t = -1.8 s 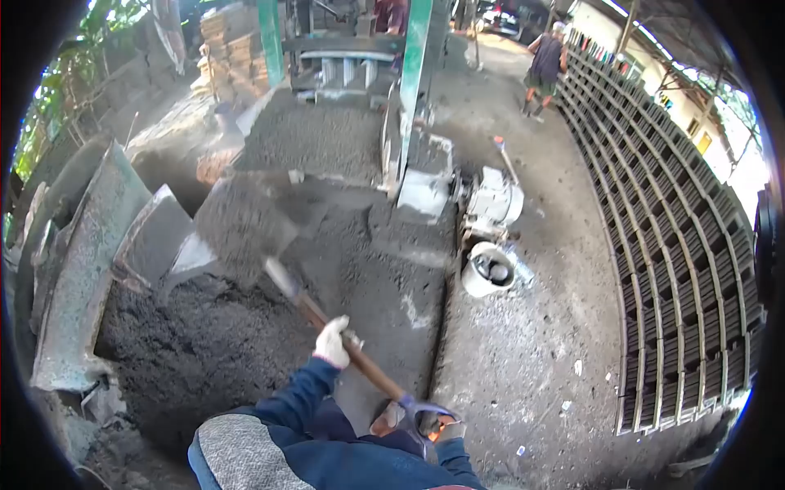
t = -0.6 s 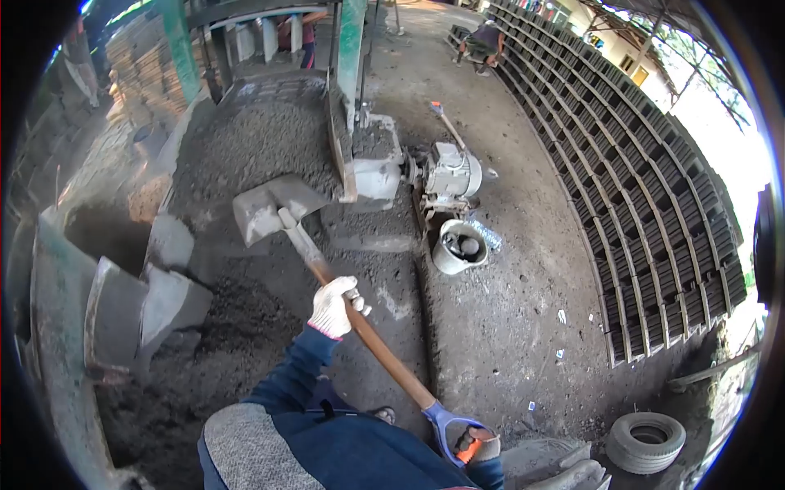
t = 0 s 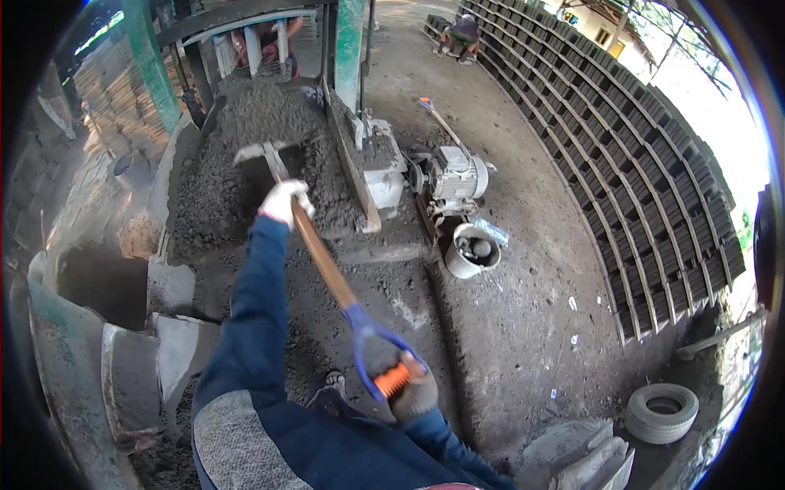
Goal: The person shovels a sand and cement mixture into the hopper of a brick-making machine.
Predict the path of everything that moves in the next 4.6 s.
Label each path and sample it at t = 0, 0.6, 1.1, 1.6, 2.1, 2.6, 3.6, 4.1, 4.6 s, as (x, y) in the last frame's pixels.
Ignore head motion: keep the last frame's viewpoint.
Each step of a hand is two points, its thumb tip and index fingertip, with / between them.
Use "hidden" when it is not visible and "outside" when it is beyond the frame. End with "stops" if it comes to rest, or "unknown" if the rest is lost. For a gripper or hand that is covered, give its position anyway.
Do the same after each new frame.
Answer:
shovel with wooden shaft and blue D-handle: (314, 245) (399, 362) (327, 254) (398, 292) (246, 173) (337, 247) (318, 275) (324, 266) (400, 380)
left hand: (303, 184)/(301, 189) (421, 353)/(419, 357) (324, 194)/(323, 199) (362, 242)/(409, 268) (241, 165)/(272, 162) (351, 257)/(355, 258) (278, 242)/(280, 243) (345, 264)/(347, 268) (412, 379)/(413, 387)
right hand: (406, 359)/(400, 359) (490, 473)/(490, 471) (410, 376)/(408, 377) (697, 382)/(708, 353) (378, 81)/(409, 43) (494, 327)/(493, 330) (327, 278)/(327, 268) (395, 291)/(400, 293) (463, 432)/(463, 429)

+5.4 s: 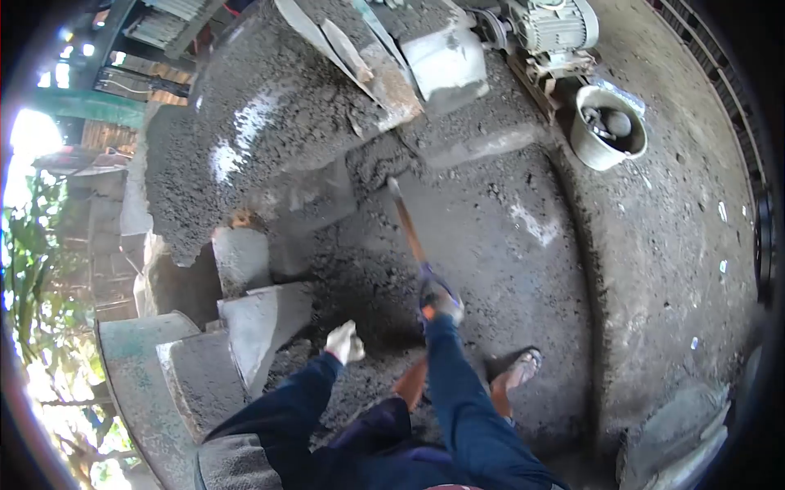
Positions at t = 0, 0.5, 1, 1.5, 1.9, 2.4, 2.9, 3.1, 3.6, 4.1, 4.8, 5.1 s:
shovel with wooden shaft and blue D-handle: (405, 220) (437, 284) (498, 385) (452, 387) (429, 448) (418, 479) outside outside outside outside (490, 479) (466, 477)
left hand: (354, 323)/(358, 332) (438, 300)/(447, 316) (519, 390)/(518, 395) (510, 442)/(508, 442) (436, 421)/(443, 426) (414, 443)/(427, 440) outside/(464, 489) outside unknown
right hand: (441, 294)/(440, 296) (478, 378)/(476, 377) (551, 480)/(555, 481) (586, 448)/(587, 453) (590, 439)/(593, 433) (495, 438)/(497, 426) (496, 453)/(512, 446) (485, 457)/(499, 454) outside outside (490, 467)/(492, 464) (463, 467)/(462, 460)

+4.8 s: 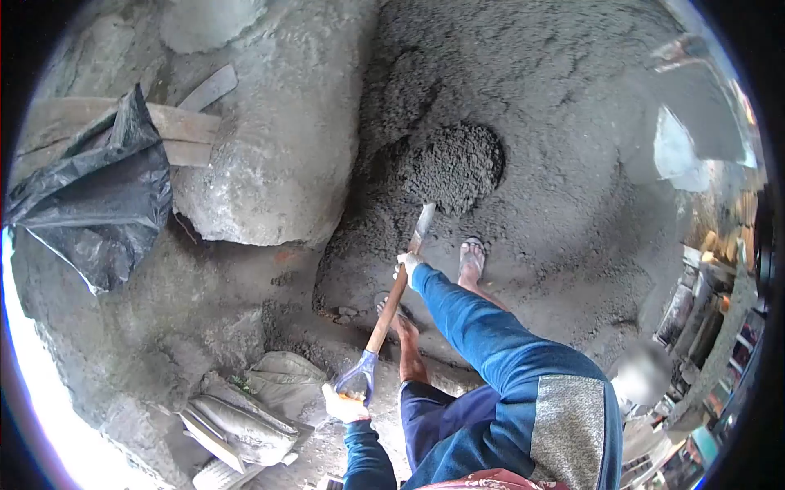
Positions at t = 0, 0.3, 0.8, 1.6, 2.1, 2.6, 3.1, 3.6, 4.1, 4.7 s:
shovel with wooden shaft and blue D-handle: (404, 272) (474, 292) hidden (575, 356) (345, 383) (375, 316) (529, 333) hidden (736, 355) (599, 295)
left hand: (322, 386)/(337, 395) (328, 379)/(346, 395) (726, 363)/(708, 352) (360, 371)/(370, 390) (297, 472)/(299, 469) (310, 398)/(320, 407) (357, 372)/(366, 391) unknown
right hand: (397, 255)/(399, 256) (468, 273)/(472, 270) (750, 316)/(748, 314) (609, 301)/(604, 308) (335, 376)/(336, 378) (373, 293)/(375, 295) (530, 308)/(532, 311) unknown

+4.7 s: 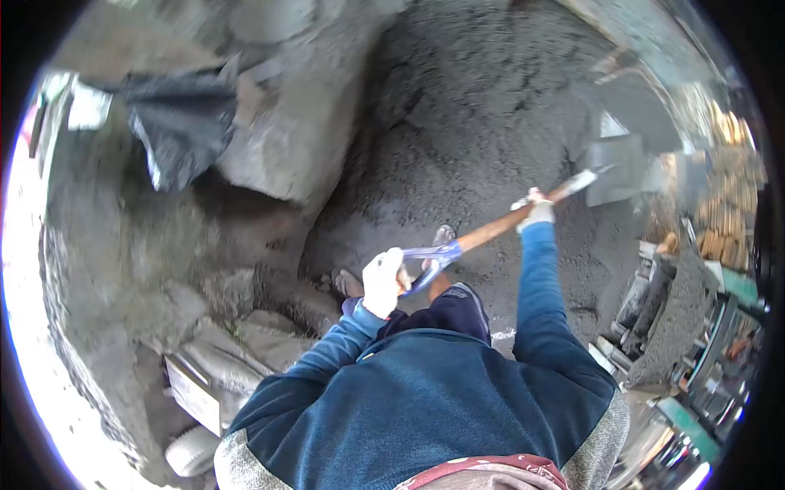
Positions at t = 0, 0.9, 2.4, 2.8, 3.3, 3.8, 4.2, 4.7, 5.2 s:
shovel with wooden shaft and blue D-handle: (513, 218) (310, 273) (671, 383) (624, 393) (572, 317) (572, 339) (618, 361) (669, 366) (613, 371)
left hand: (396, 257)/(400, 269) (267, 340)/(268, 341) (617, 380)/(632, 375) (531, 248)/(520, 245) (593, 311)/(585, 314) (608, 378)/(603, 375) (634, 388)/(632, 385) (671, 369)/(670, 367) (631, 397)/(629, 395)
right hand: (531, 191)/(531, 197) (312, 264)/(311, 267) (664, 361)/(659, 359) (574, 386)/(571, 390) (461, 426)/(466, 432) (410, 388)/(408, 385) (471, 411)/(472, 406) (605, 399)/(603, 394) (481, 385)/(480, 383)

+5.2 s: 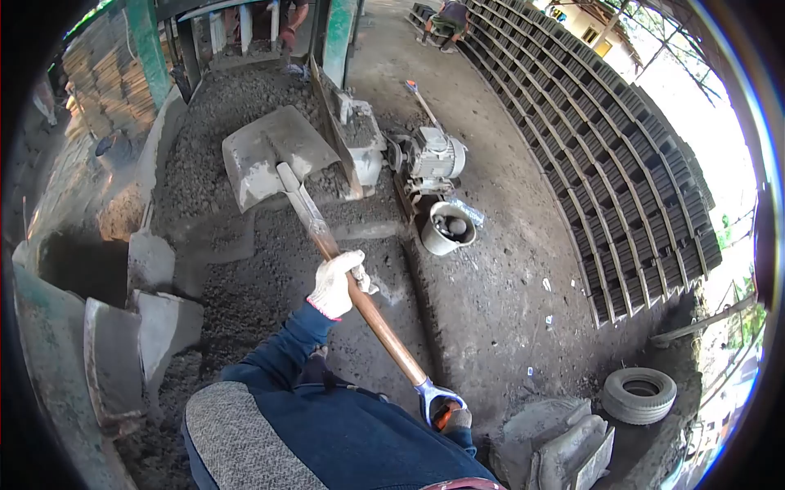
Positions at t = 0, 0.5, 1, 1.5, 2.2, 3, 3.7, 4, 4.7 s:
shovel with wooden shaft and blue D-handle: (343, 272) (383, 346) (318, 225) (370, 220) (237, 166) (329, 262) (385, 452) (402, 481) (390, 482)
left hand: (358, 255)/(356, 262) (410, 341)/(405, 346) (321, 189)/(323, 193) (331, 164)/(357, 190) (219, 169)/(270, 150) (330, 234)/(333, 246) (355, 464)/(364, 460) (377, 485)/(383, 482) outside
right hand: (446, 401)/(444, 401) (478, 458)/(475, 457) (399, 373)/(399, 373) (587, 377)/(597, 357) unknown

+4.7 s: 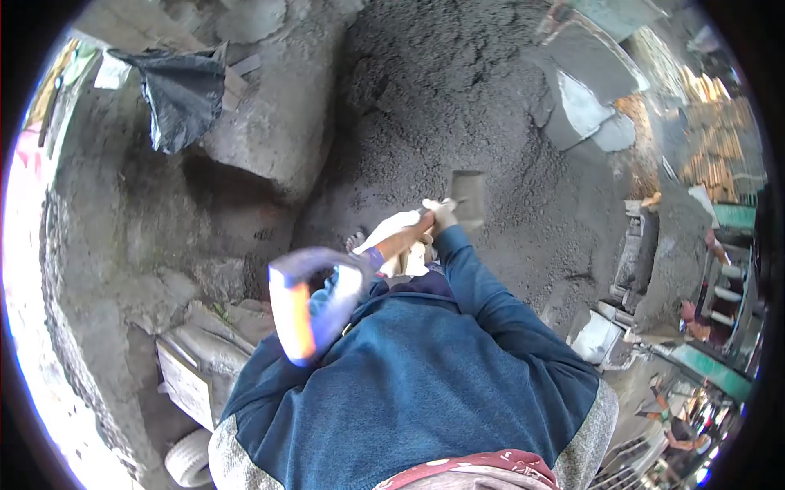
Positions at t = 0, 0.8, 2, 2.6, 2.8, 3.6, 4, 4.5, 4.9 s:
shovel with wooden shaft and blue D-handle: (405, 238) (341, 258) (525, 195) (631, 176) (502, 169) (389, 213) (450, 205) (681, 194) (651, 266)
left hand: (419, 225)/(422, 231) (269, 354)/(274, 351) (377, 197)/(395, 214) (501, 187)/(502, 190) (368, 205)/(375, 221) (324, 275)/(331, 280) (334, 256)/(346, 270) (627, 176)/(624, 154) (555, 275)/(550, 257)
right hand: (434, 198)/(427, 202) (335, 248)/(334, 251) (528, 181)/(531, 185) (652, 169)/(647, 170) (511, 151)/(510, 156) (384, 206)/(386, 208) (443, 194)/(447, 197) (685, 195)/(682, 197) (657, 257)/(651, 257)

